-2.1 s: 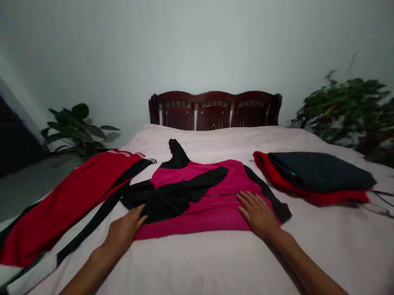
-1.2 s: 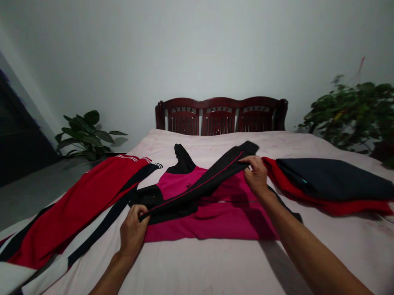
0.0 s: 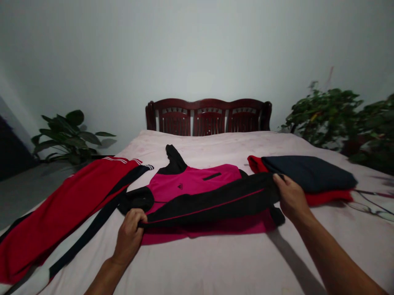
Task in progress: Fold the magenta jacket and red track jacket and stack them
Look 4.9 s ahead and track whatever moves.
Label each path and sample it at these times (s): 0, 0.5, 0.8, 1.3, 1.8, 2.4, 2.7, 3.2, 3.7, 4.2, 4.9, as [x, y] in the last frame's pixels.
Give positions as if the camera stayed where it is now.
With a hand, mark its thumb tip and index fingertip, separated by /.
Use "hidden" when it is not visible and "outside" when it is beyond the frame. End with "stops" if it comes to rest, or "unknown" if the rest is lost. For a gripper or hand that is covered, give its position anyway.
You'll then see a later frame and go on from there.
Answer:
left hand: [140, 223]/[145, 225] [135, 232]/[141, 229] [134, 238]/[146, 232] [186, 202]/[185, 201] [176, 202]/[176, 202] [183, 224]/[188, 206] [159, 224]/[161, 209] stops
right hand: [271, 174]/[267, 174] [275, 200]/[272, 201] [276, 205]/[275, 205] [269, 203]/[270, 207] [275, 206]/[275, 210] [240, 210]/[240, 198] [249, 204]/[250, 196] [263, 201]/[263, 202] [266, 202]/[262, 202] stops

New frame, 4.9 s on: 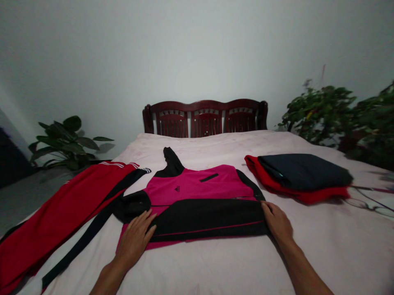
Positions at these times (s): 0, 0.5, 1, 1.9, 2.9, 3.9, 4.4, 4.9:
left hand: [154, 226]/[157, 215] [154, 227]/[156, 214] [155, 228]/[157, 212] [157, 244]/[163, 238] [174, 189]/[171, 181] [170, 168]/[168, 169] [182, 196]/[187, 195] unknown
right hand: [264, 203]/[261, 202] [264, 203]/[261, 202] [264, 202]/[267, 200] [275, 201]/[272, 197] unknown

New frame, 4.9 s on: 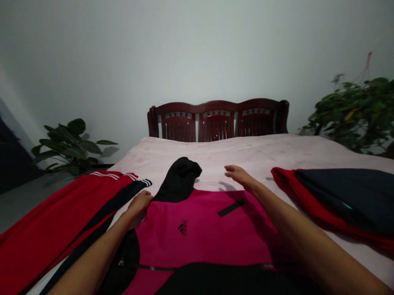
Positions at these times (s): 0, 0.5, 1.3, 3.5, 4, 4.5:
magenta jacket with black sleeves: [217, 250] [218, 251] [221, 285] [213, 272] outside [219, 292]
right hand: [223, 174]/[222, 168] [255, 198]/[251, 196] [281, 238]/[267, 237] [209, 184]/[207, 186] [259, 190]/[261, 185] [263, 207]/[262, 202]

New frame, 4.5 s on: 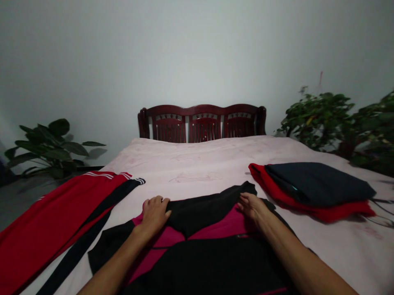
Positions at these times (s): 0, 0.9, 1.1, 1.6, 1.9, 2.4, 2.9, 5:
magenta jacket with black sleeves: [202, 244] [208, 247] [207, 249] [207, 250] [206, 248] [208, 249] [208, 255] [206, 254]
left hand: [169, 209]/[169, 200] [149, 211]/[156, 206] [177, 227]/[183, 218] [175, 225]/[180, 229] [161, 199]/[164, 192] [157, 194]/[152, 201] [165, 206]/[169, 203] [195, 217]/[194, 206]
right hand: [239, 194]/[239, 191] [263, 204]/[258, 203] [258, 207]/[249, 200] [266, 208]/[253, 201] [269, 207]/[256, 200] [205, 222]/[199, 222] [211, 239]/[198, 236] [276, 208]/[275, 217]

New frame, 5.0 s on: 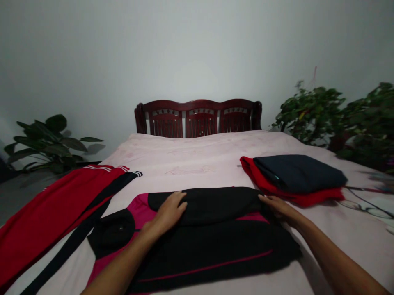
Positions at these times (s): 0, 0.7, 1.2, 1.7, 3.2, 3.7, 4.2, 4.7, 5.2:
magenta jacket with black sleeves: [194, 234] [195, 235] [166, 241] [160, 244] [161, 241] [165, 236] [170, 231] stops
left hand: [185, 202]/[185, 194] [226, 197]/[230, 188] [165, 204]/[167, 205] [184, 206]/[181, 203] [183, 217]/[178, 204] unknown

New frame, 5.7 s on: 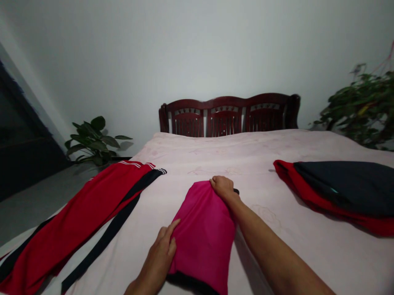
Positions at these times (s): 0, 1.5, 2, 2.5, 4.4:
magenta jacket with black sleeves: [203, 234] [227, 241] hidden hidden [363, 181]
left hand: [173, 237]/[178, 219] [180, 230]/[182, 218] [184, 223]/[180, 214] [187, 226]/[188, 219] unknown
right hand: [210, 176]/[213, 182] [243, 220]/[238, 211] unknown

